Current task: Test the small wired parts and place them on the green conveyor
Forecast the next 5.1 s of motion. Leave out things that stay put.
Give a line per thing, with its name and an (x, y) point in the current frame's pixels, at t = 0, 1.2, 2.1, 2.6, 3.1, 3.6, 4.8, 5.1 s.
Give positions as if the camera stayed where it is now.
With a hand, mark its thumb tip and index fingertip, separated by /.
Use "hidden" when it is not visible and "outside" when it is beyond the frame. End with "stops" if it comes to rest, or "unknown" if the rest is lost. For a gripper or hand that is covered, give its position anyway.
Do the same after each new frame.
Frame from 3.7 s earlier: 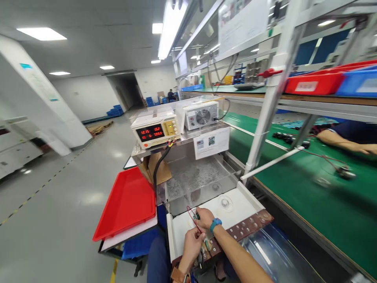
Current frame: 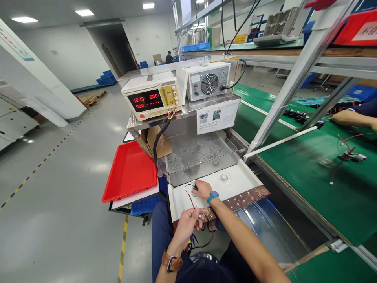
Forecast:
left hand: (200, 207)/(206, 213) (204, 201)/(204, 203) stops

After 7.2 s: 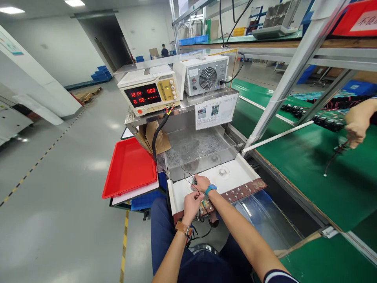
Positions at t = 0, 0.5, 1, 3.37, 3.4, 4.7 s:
small motor part with red and black wires: (195, 181) (195, 181) (193, 181) (358, 164) (358, 164) hidden
small motor part with red and black wires: hidden hidden hidden outside outside (193, 183)
left hand: (203, 194)/(203, 197) (202, 195)/(203, 197) (201, 196)/(202, 200) (204, 189)/(203, 188) (204, 189)/(203, 188) (199, 210)/(206, 217)
right hand: (193, 184)/(195, 179) (192, 184)/(195, 179) (192, 185)/(194, 180) outside outside (192, 187)/(195, 180)

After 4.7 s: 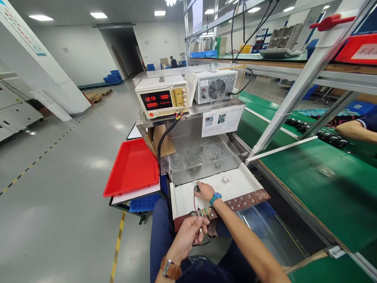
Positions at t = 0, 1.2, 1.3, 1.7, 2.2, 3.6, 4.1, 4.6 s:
small motor part with red and black wires: (197, 188) (199, 187) (199, 187) (199, 186) (199, 186) (333, 177) (369, 165) hidden
left hand: (203, 214)/(209, 223) (207, 201)/(205, 199) stops
right hand: (195, 192)/(197, 185) (197, 190)/(198, 185) (197, 190)/(198, 185) (197, 190)/(198, 185) (197, 190)/(198, 185) (333, 174)/(340, 176) outside outside

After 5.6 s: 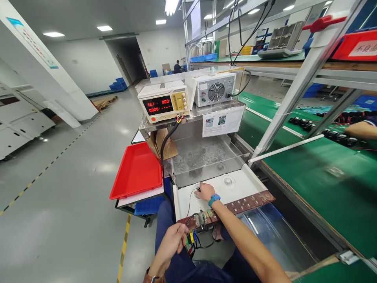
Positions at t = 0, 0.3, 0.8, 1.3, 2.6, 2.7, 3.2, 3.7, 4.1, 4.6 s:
left hand: (186, 222)/(187, 232) (207, 214)/(208, 217) (208, 201)/(207, 201) (210, 203)/(209, 203) stops

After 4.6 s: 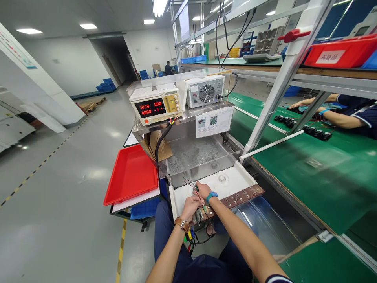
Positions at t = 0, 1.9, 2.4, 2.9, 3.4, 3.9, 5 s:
small motor part with red and black wires: (196, 188) (322, 175) (350, 149) (350, 149) hidden hidden hidden
small motor part with red and black wires: hidden outside outside outside (207, 180) (193, 188) (196, 188)
right hand: (194, 192)/(196, 186) (315, 172)/(318, 173) (370, 220)/outside (361, 205)/(370, 202) (202, 182)/(206, 180) (190, 191)/(197, 186) (194, 192)/(196, 187)

